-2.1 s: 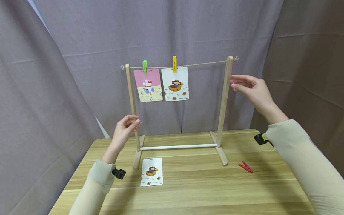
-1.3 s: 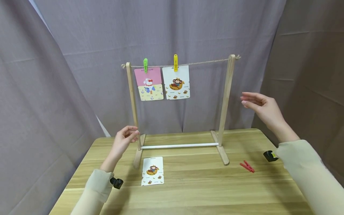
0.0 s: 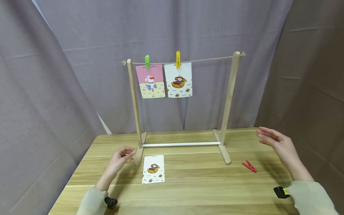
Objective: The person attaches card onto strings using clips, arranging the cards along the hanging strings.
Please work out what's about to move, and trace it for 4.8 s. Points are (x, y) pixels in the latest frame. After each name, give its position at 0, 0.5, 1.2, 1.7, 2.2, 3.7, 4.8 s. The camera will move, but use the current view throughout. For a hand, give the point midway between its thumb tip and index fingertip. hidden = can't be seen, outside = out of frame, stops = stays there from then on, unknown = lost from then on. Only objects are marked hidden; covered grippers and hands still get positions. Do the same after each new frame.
white monkey card: (154, 169) (154, 169) (154, 169) (154, 169) (155, 168) (164, 168) (165, 171)
left hand: (140, 151) (141, 156) (146, 163) (151, 165) (155, 164) (163, 162) (170, 164)
right hand: (263, 132) (262, 138) (261, 141) (260, 144) (258, 148) (258, 152) (255, 153)

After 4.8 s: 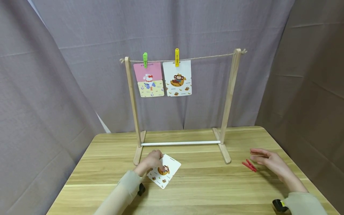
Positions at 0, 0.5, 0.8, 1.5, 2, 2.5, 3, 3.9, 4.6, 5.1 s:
right hand: (255, 152) (254, 152) (253, 152) (253, 153) (253, 153) (251, 156) (250, 158) (250, 161) stops

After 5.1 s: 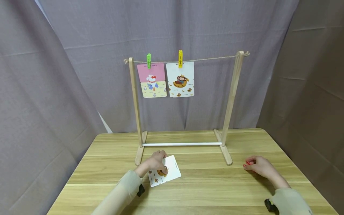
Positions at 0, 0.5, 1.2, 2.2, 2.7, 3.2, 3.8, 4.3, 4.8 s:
white monkey card: (164, 171) (164, 168) (164, 165) (170, 147) (175, 136) (180, 126) (185, 114) (190, 102) (198, 93)
left hand: (173, 165) (173, 161) (172, 154) (178, 139) (182, 129) (187, 119) (191, 108) (194, 96) (199, 87)
right hand: (250, 162) (250, 160) (254, 158) (254, 158) (254, 158) (254, 158) (254, 158) stops

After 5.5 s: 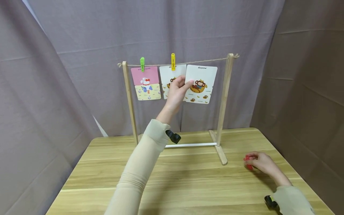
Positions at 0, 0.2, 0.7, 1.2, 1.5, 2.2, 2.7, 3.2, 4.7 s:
white monkey card: (200, 84) (201, 81) (205, 80) (204, 79) (203, 79) (201, 80) (201, 79) (201, 79) (208, 78)
red clothespin: (249, 162) (248, 162) (249, 162) (250, 162) (251, 161) (261, 142) (266, 131) (267, 116) (273, 94)
left hand: (198, 80) (199, 78) (203, 76) (202, 75) (202, 76) (200, 76) (200, 76) (200, 75) (207, 75)
right hand: (250, 157) (250, 157) (250, 157) (252, 157) (253, 156) (264, 138) (270, 126) (272, 113) (277, 91)

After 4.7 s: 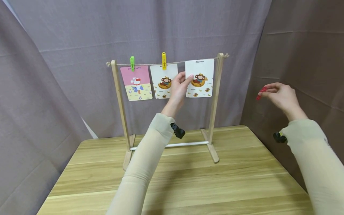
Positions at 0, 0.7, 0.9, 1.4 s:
red clothespin: (261, 93) (256, 74) (254, 65) (248, 51)
right hand: (265, 90) (262, 71) (261, 62) (256, 48)

